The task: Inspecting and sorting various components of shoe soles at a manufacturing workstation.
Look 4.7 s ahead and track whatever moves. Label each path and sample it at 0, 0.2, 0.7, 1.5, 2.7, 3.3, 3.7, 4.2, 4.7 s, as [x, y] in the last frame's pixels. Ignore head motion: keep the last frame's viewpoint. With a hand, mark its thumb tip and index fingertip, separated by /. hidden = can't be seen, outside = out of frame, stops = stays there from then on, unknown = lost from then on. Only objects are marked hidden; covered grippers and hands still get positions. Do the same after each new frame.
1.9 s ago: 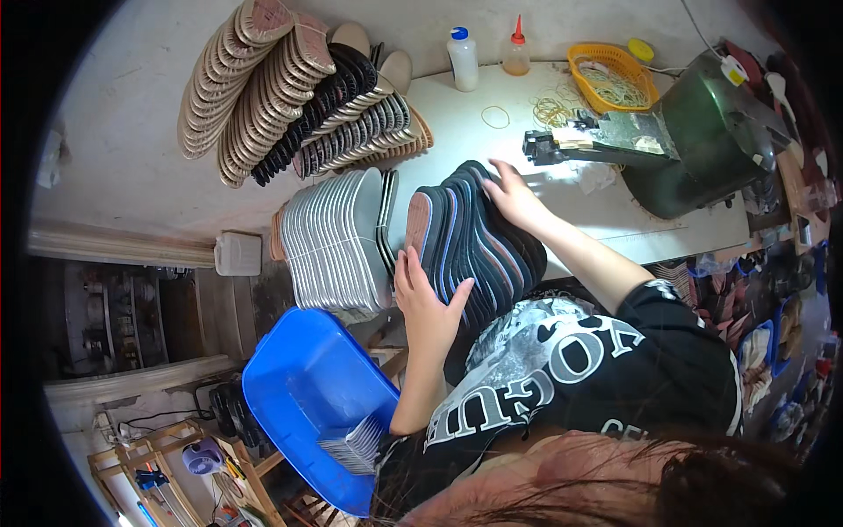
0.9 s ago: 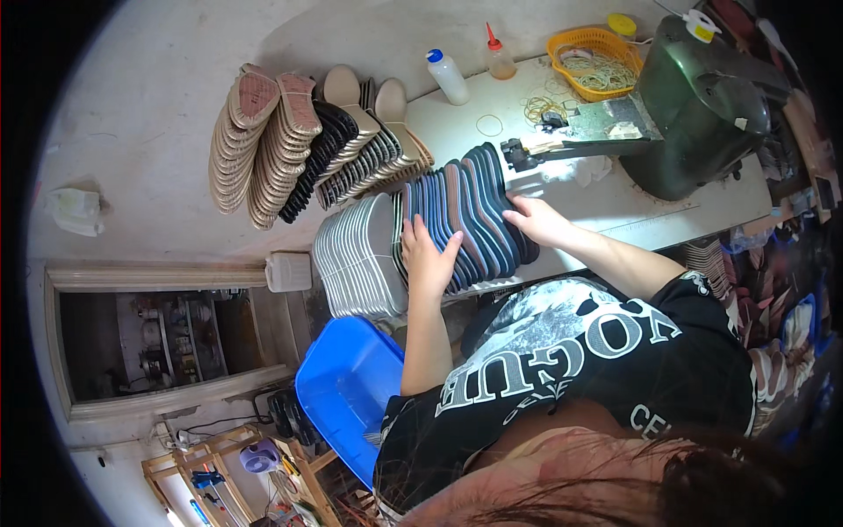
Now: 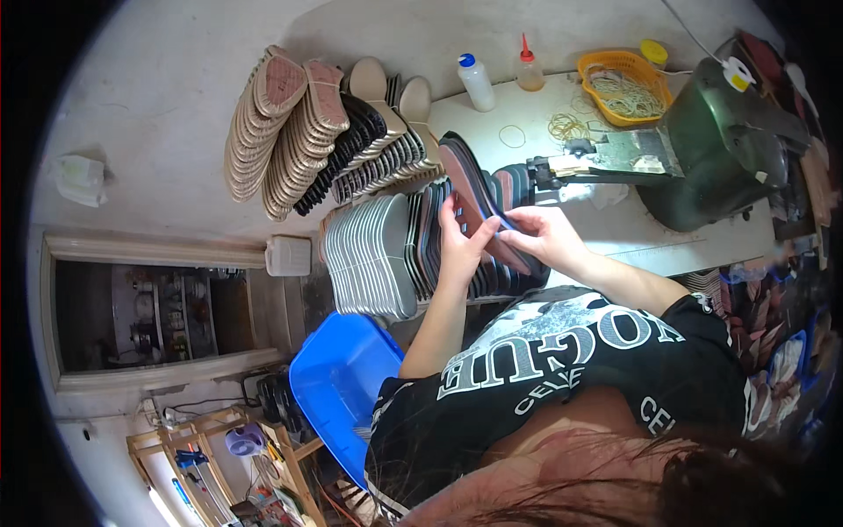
pink insole with dark edging: [485, 204] [476, 211] [503, 210] [525, 192] [536, 161] [518, 166] [535, 218] [557, 197] [550, 169]
pink insole with dark edging: [464, 191] [454, 196] [450, 184] [479, 220] stops
left hand: [481, 216]/[456, 195] [482, 221]/[447, 195] [487, 189]/[482, 169] [536, 164]/[515, 152] [543, 172]/[543, 145] [535, 159]/[514, 153] [547, 160]/[528, 183] [546, 174]/[534, 185] [529, 132]/[506, 144]
right hand: [509, 236]/[500, 223] [494, 242]/[484, 226] [536, 230]/[518, 228] [543, 212]/[540, 217] [558, 181]/[540, 194] [557, 169]/[541, 184] [553, 194]/[545, 194] [566, 214]/[560, 218] [560, 208]/[547, 220]

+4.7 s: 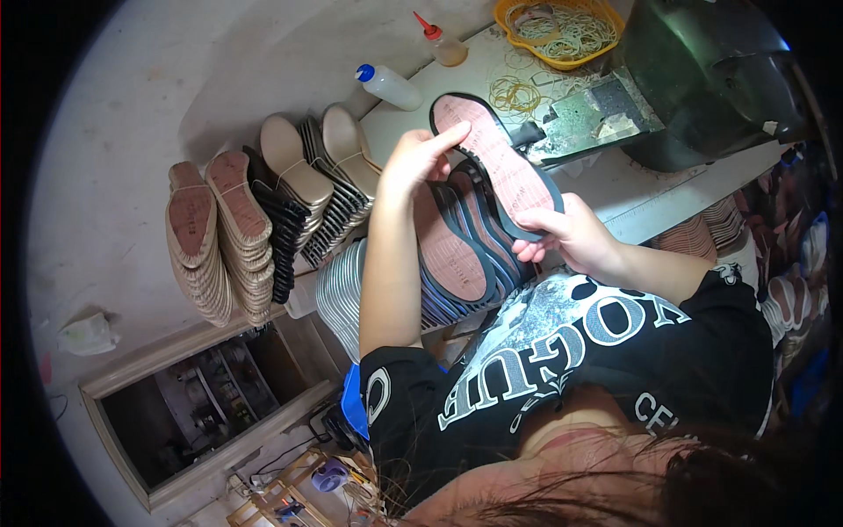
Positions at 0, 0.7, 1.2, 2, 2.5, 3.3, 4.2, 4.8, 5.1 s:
pink insole with dark edging: [501, 165] [480, 165] [477, 166] [499, 234] [535, 198] [480, 271] [521, 295] [490, 206] [465, 168]
left hand: [464, 128]/[445, 147] [481, 158]/[465, 142] [477, 161]/[468, 148] [506, 179]/[489, 207] [502, 158]/[481, 197] [454, 274]/[473, 206] [510, 278]/[501, 241] [487, 208]/[462, 199] [478, 154]/[463, 148]
right hand: [523, 216]/[514, 229] [510, 170]/[492, 194] [506, 179]/[491, 193] [512, 176]/[511, 199] [563, 215]/[554, 212] [525, 269]/[510, 206] [554, 299]/[542, 272] [539, 212]/[530, 207] [508, 197]/[498, 214]

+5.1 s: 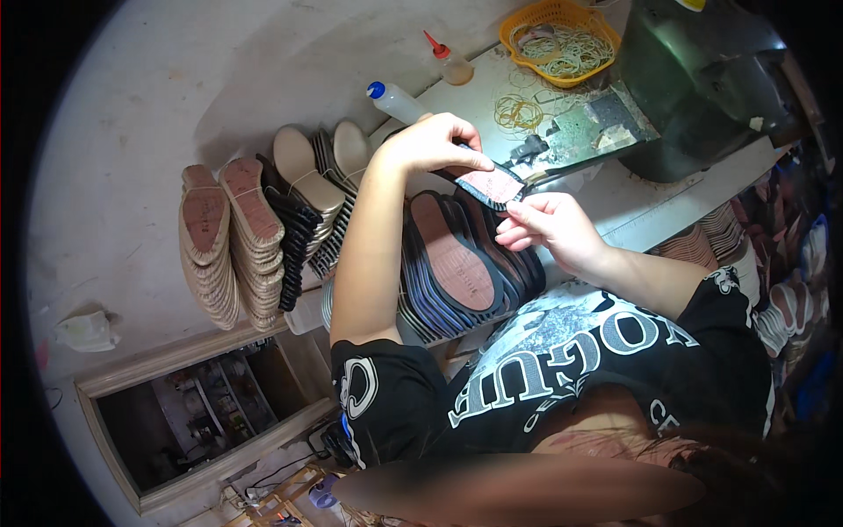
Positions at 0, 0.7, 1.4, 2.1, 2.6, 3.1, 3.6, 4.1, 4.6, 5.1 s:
pink insole with dark edging: [474, 178] [459, 150] [498, 279] [567, 304] [560, 289] [572, 257] [550, 231] stops
pink insole with dark edging: [452, 254] [452, 254] [452, 254] [452, 254] [452, 254] [452, 254] [454, 257] [457, 256] [495, 278] [493, 256]
left hand: [486, 165]/[472, 161] [494, 155]/[465, 152] [477, 246]/[479, 230] [562, 465]/[575, 463] [565, 485]/[568, 484] [527, 498]/[545, 474] [463, 267]/[420, 258] [477, 288]/[425, 282] [466, 273]/[473, 255] [497, 260]/[484, 248]
right hand: [515, 206]/[505, 222] [523, 185]/[513, 206] [530, 324]/[523, 295] [606, 311]/[611, 294] [604, 272]/[607, 254] [602, 247]/[600, 234] [552, 267]/[544, 243] [528, 309]/[517, 281] [555, 300]/[533, 306] [517, 270]/[533, 269]

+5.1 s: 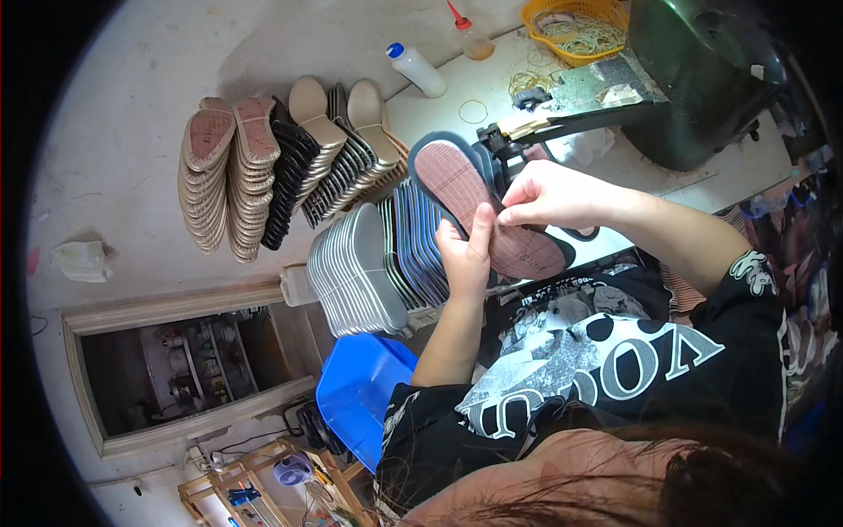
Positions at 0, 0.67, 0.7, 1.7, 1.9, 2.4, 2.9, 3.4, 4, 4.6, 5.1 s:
pink insole with dark edging: [487, 211] [520, 155] [521, 155] [494, 171] [489, 170] [504, 207] [539, 187] [531, 164] [519, 147] [511, 172] [476, 180]
left hand: [489, 209]/[478, 199] [500, 106]/[480, 107] [501, 103]/[483, 105] [497, 138]/[483, 125] [497, 133]/[481, 129] [507, 130]/[491, 173] [510, 143]/[490, 171] [493, 121]/[475, 155] [495, 126]/[507, 87] [502, 128]/[486, 119] [494, 141]/[473, 150]
right hand: [510, 224]/[529, 227] [551, 208]/[536, 206] [552, 206]/[536, 205] [522, 146]/[498, 166] [519, 140]/[497, 168] [520, 150]/[508, 166] [529, 164]/[523, 172] [557, 213]/[544, 215] [515, 150]/[502, 159] [519, 142]/[496, 154] [519, 123]/[499, 146]

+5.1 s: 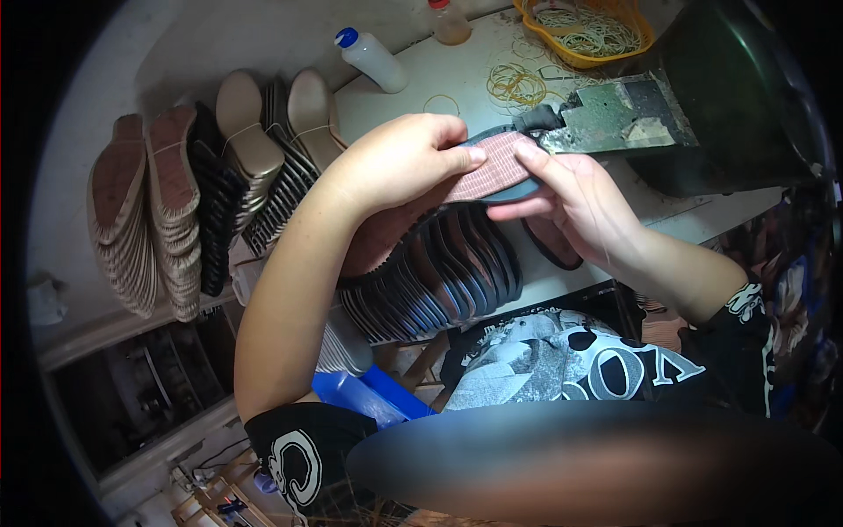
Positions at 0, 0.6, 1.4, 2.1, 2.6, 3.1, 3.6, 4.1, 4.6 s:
pink insole with dark edging: [448, 187] [538, 230] [512, 173] [518, 263] [551, 279] [560, 280] [542, 252] [473, 167] [481, 102]
left hand: [484, 159]/[454, 165] [518, 155]/[495, 194] [450, 101]/[459, 127] [513, 334]/[529, 239] [587, 331]/[569, 253] [592, 344]/[568, 271] [558, 337]/[555, 243] [457, 173]/[428, 140] [483, 90]/[465, 76]
right hand: [527, 147]/[492, 169] [530, 143]/[514, 162] [554, 211]/[525, 214] [563, 306]/[557, 268] [610, 338]/[607, 326] [625, 348]/[642, 321] [619, 289]/[634, 261] [528, 232]/[510, 224] [528, 158]/[504, 165]

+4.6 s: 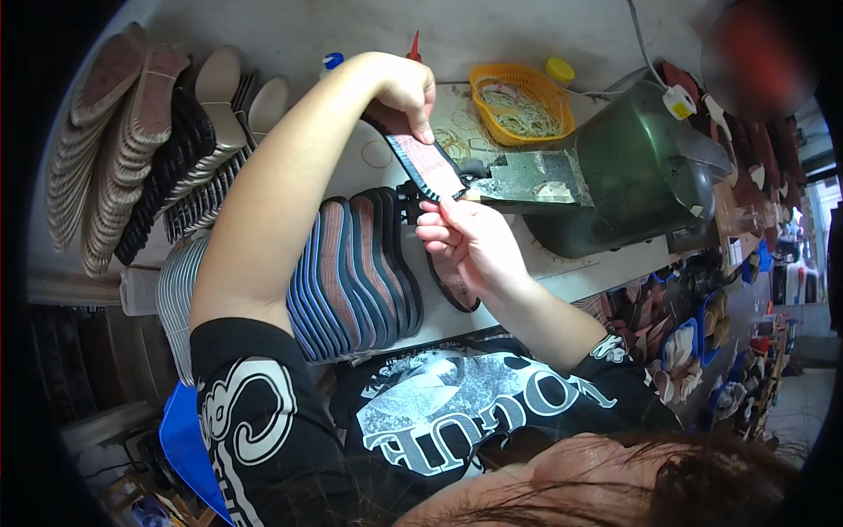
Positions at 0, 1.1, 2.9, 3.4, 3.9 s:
pink insole with dark edging: [415, 155] [439, 286] [448, 243] stops
pink insole with dark edging: hidden hidden [403, 275] [419, 271] [437, 313]
left hand: [423, 144]/[411, 129] [405, 301]/[419, 255] [395, 289]/[384, 256] [396, 289]/[385, 258] [407, 327]/[426, 323]
right hand: [452, 199]/[428, 206] [467, 344]/[462, 348] [412, 300]/[408, 286] [442, 292]/[436, 288] [503, 339]/[497, 332]

